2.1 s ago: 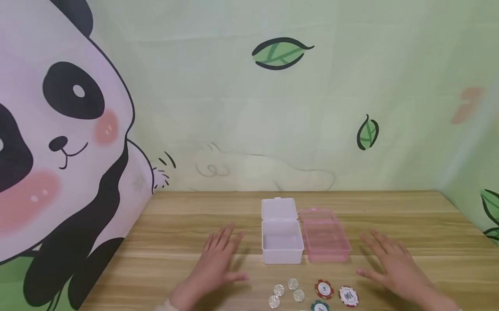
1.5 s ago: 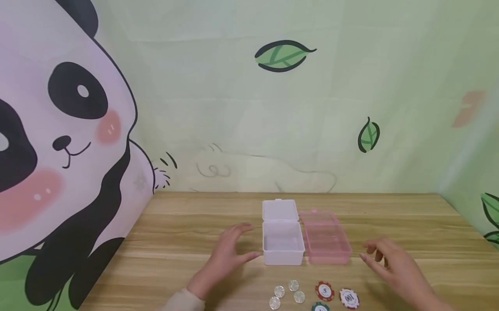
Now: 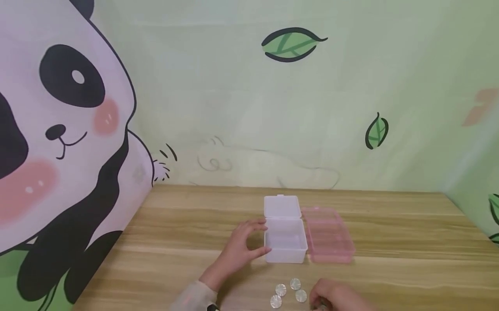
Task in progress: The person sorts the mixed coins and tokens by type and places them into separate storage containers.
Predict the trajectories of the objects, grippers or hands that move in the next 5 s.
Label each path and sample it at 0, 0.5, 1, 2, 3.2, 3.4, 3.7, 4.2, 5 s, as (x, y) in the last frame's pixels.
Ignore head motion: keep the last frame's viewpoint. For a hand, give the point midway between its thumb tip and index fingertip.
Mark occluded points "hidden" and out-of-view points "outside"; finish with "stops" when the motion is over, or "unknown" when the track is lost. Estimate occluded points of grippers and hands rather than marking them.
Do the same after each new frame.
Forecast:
silver coin: hidden hidden outside (302, 308) (282, 235) (277, 236) (273, 241) (275, 244) hidden
right hand: (305, 298) (296, 301) (298, 303) (295, 294) (280, 230) (275, 231) (272, 234) stops

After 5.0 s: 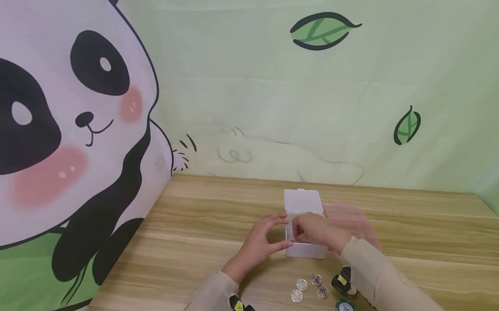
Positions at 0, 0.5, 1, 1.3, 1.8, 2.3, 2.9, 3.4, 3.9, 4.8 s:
silver coin: (323, 292) (323, 292) (323, 292) (323, 292) (323, 292) (323, 292) (323, 292) (323, 293) (322, 292) (321, 257)
right hand: (291, 231) (295, 227) (305, 231) (309, 243) (315, 267) (315, 283) (315, 283) (316, 282) (314, 280) (315, 248)

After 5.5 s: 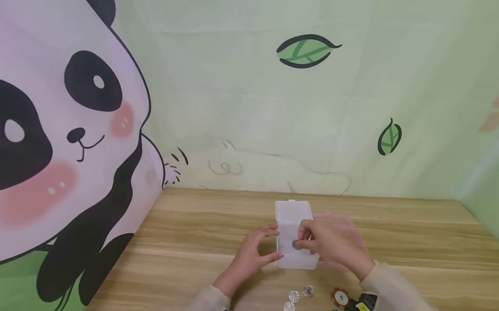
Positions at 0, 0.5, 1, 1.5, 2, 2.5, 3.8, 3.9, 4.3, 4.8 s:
right hand: (292, 237) (288, 236) (286, 242) (288, 242) (288, 240) (287, 236) (295, 250) (296, 253) (297, 263) (300, 275)

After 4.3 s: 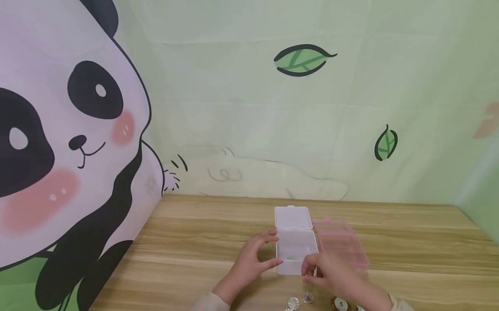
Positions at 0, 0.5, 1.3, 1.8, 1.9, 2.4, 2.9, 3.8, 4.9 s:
silver coin: (308, 297) (308, 297) (308, 297) (308, 297) (308, 297) (308, 298) (305, 300) (303, 273) (295, 247)
right hand: (297, 268) (299, 281) (300, 287) (300, 286) (301, 286) (300, 288) (297, 287) (298, 263) (290, 239)

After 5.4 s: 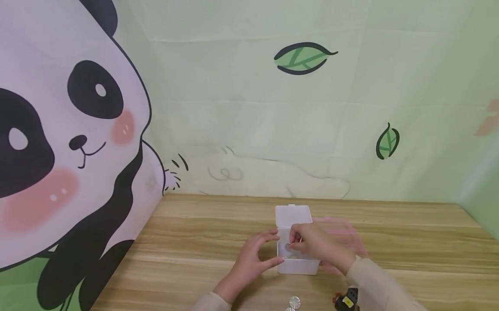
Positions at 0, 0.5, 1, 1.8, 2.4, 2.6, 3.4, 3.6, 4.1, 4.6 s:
right hand: (286, 238) (285, 243) (286, 244) (287, 242) (289, 240) (290, 240) (297, 250) (297, 253) (295, 266) (291, 278)

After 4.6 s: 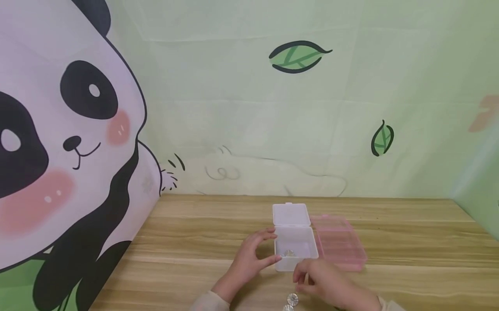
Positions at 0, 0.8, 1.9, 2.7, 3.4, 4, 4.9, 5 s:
silver coin: (292, 300) (292, 300) (292, 299) (292, 299) (297, 283) (297, 259) (286, 246) (285, 247)
right hand: (289, 276) (285, 287) (286, 289) (286, 289) (289, 271) (293, 251) (284, 237) (283, 238)

